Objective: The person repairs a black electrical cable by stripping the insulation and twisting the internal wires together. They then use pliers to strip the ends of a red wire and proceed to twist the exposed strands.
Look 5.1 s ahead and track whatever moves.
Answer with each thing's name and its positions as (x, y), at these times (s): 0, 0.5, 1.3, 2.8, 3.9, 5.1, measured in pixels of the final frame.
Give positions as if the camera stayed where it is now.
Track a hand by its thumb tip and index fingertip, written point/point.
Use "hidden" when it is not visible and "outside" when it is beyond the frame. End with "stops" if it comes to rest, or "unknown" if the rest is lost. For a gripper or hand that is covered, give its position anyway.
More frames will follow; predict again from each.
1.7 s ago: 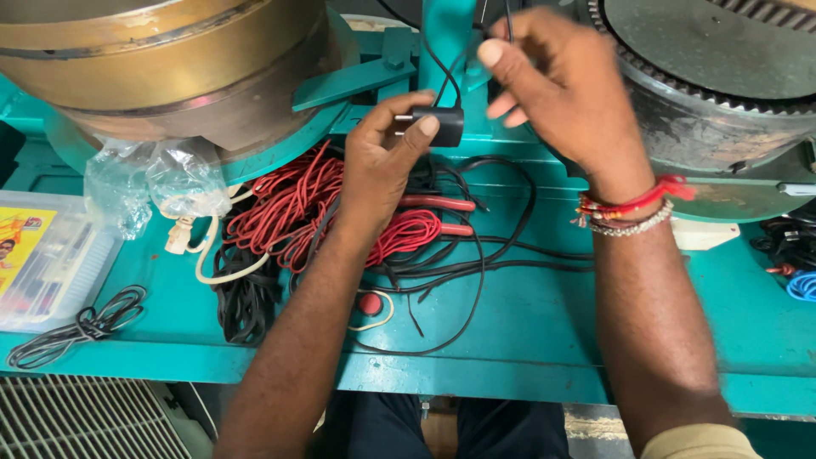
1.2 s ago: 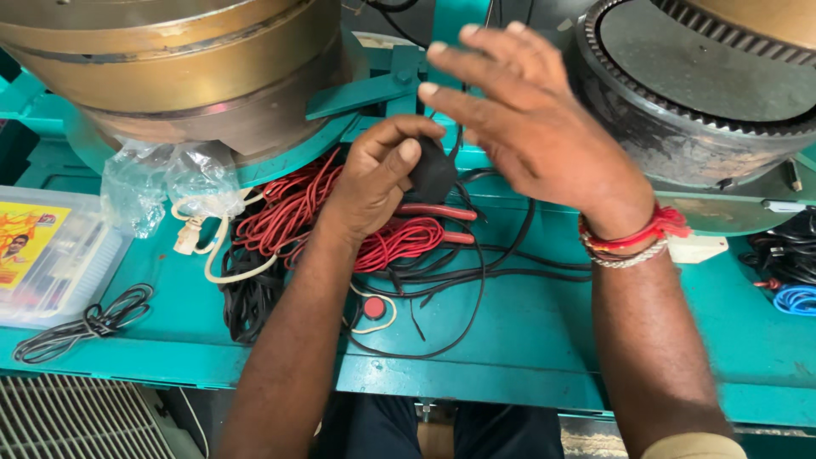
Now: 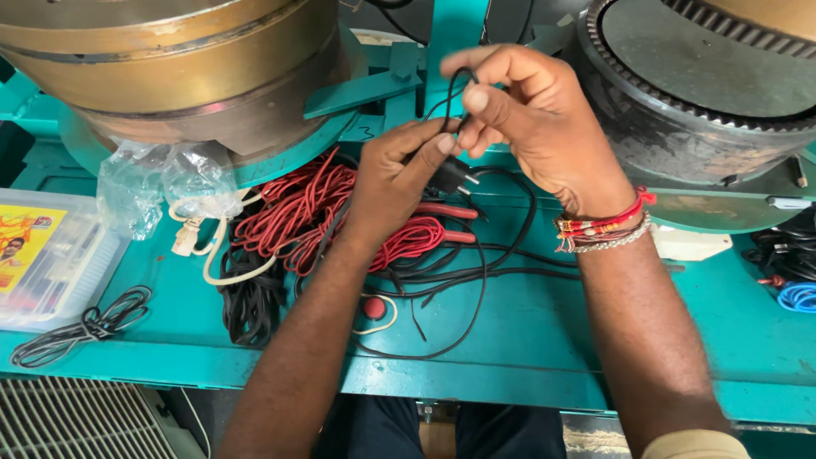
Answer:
black plug-in charger with thin cable: (446, 168) (465, 176) (453, 203) (429, 165) (450, 139) (444, 213)
left hand: (451, 142)/(459, 121) (466, 156)/(482, 141) (466, 164)/(478, 183) (425, 120)/(440, 122) (461, 140)/(452, 105) (463, 168)/(480, 159)
right hand: (477, 89)/(476, 97) (495, 70)/(484, 51) (467, 79)/(455, 91) (497, 150)/(497, 141) (463, 89)/(443, 86) (461, 125)/(455, 105)

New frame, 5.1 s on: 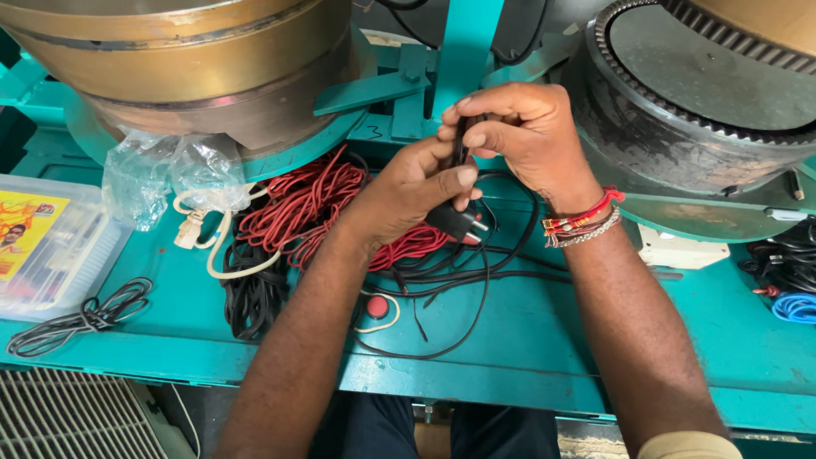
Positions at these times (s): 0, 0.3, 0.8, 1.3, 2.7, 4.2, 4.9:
black plug-in charger with thin cable: (450, 214) (454, 213) (446, 203) (418, 169) (410, 151) (452, 191) (453, 194)
left hand: (471, 171)/(487, 163) (469, 169)/(487, 158) (462, 160)/(480, 158) (402, 112)/(428, 108) (387, 102)/(405, 94) (456, 140)/(464, 160) (461, 148)/(474, 167)
right hand: (470, 128)/(465, 109) (468, 123)/(463, 110) (473, 107)/(473, 90) (463, 112)/(430, 110) (521, 65)/(477, 85) (463, 124)/(463, 115) (466, 130)/(457, 63)

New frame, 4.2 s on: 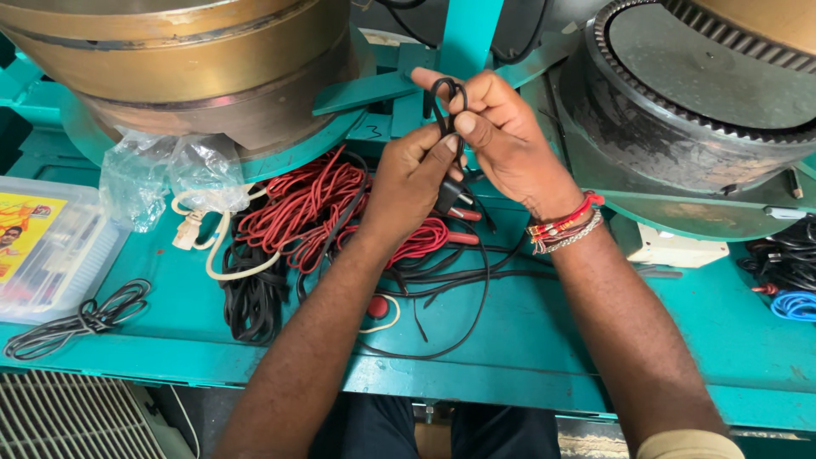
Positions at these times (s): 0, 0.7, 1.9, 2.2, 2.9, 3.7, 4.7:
black plug-in charger with thin cable: (451, 189) (452, 192) (442, 209) (473, 166) (407, 151) (423, 160) (453, 190)
left hand: (456, 137)/(463, 158) (460, 146)/(474, 165) (466, 153)/(475, 164) (476, 175)/(473, 169) (380, 95)/(400, 98) (400, 104)/(418, 108) (434, 140)/(448, 140)
right hand: (463, 121)/(463, 113) (466, 128)/(456, 60) (465, 109)/(454, 93) (507, 66)/(475, 77) (488, 72)/(436, 74) (488, 99)/(470, 117) (458, 96)/(465, 113)

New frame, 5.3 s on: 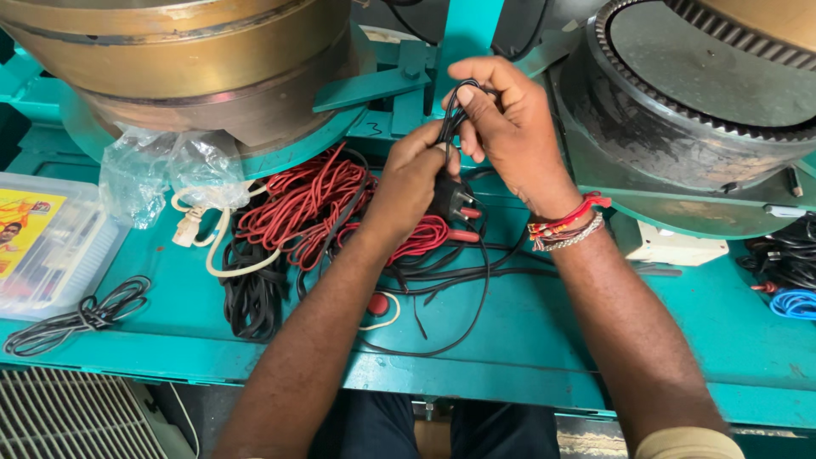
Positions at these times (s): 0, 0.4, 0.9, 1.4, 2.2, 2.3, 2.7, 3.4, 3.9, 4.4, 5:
black plug-in charger with thin cable: (449, 191) (449, 199) (432, 186) (448, 189) (441, 210) (437, 209) (437, 212) (454, 199) (364, 133) (368, 131) (406, 147)
left hand: (445, 145)/(466, 151) (467, 138)/(477, 157) (430, 119)/(443, 139) (442, 125)/(462, 135) (452, 138)/(467, 163) (450, 138)/(462, 165) (455, 141)/(479, 159) (457, 136)/(468, 147) (322, 89)/(340, 83) (318, 88)/(335, 81) (374, 89)/(391, 94)
right hand: (464, 91)/(451, 74) (467, 94)/(453, 86) (498, 90)/(474, 77) (461, 119)/(457, 119) (471, 115)/(462, 97) (476, 126)/(451, 73) (457, 128)/(439, 87) (459, 108)/(445, 58) (435, 166)/(414, 147) (398, 188)/(387, 184) (488, 179)/(484, 173)

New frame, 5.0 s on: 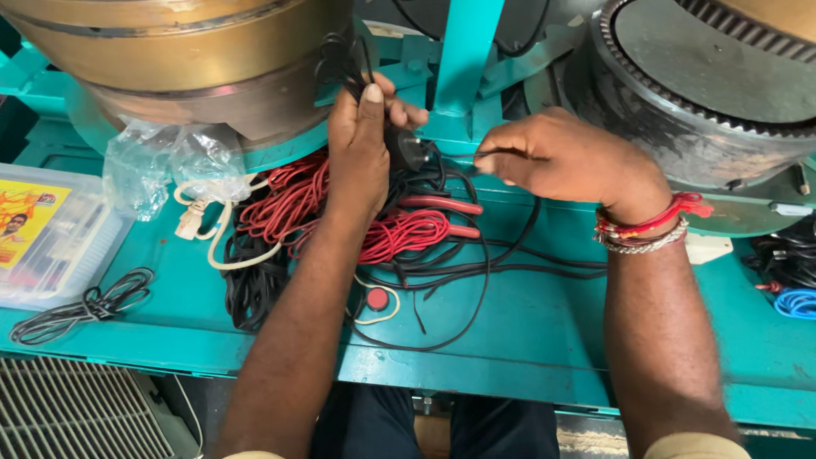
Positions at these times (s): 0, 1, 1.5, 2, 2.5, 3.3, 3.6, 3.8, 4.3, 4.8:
black plug-in charger with thin cable: (405, 145) (460, 137) (515, 198) (509, 197) (516, 194) (521, 191) (512, 222) (507, 188) (466, 168) (605, 355)
left hand: (373, 87)/(390, 92) (468, 145)/(458, 129) (442, 169)/(477, 111) (440, 167)/(460, 125) (450, 168)/(451, 137) (463, 175)/(449, 176) (485, 198)/(461, 198) (452, 154)/(433, 156) (439, 150)/(433, 145) (555, 314)/(548, 302)
right hand: (488, 177)/(484, 170) (455, 99)/(443, 96) (465, 159)/(469, 164) (471, 170)/(465, 164) (476, 168)/(461, 143) (517, 148)/(490, 147) (527, 145)/(502, 137) (481, 146)/(468, 151) (463, 250)/(453, 236) (574, 183)/(566, 185)

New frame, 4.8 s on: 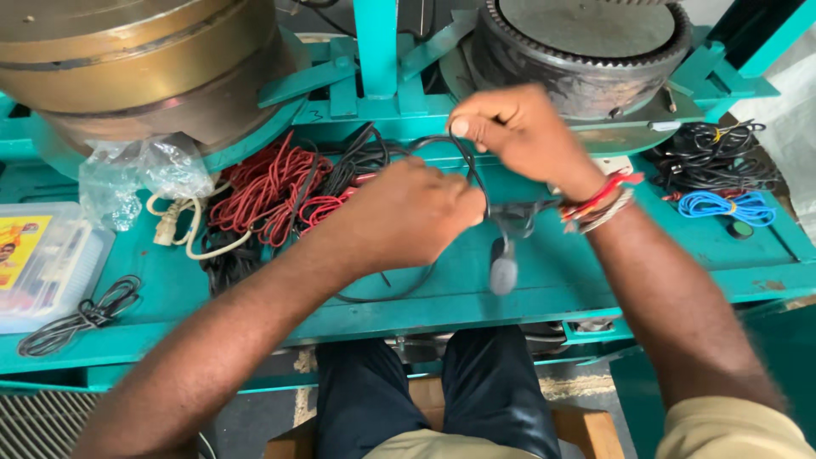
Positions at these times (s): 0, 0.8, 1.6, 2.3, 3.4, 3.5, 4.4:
black plug-in charger with thin cable: (505, 249) (515, 232) (504, 247) (454, 204) (455, 234) (452, 233) (430, 176)
left hand: (460, 222)/(452, 214) (453, 209)/(438, 198) (454, 226)/(446, 210) (427, 192)/(427, 182) (430, 221)/(425, 215) (425, 214)/(424, 214) (411, 158)/(414, 147)
right hand: (456, 125)/(456, 130) (473, 149)/(462, 151) (465, 140)/(462, 146) (436, 253)/(429, 226) (444, 193)/(445, 184) (449, 194)/(442, 172) (449, 128)/(443, 141)

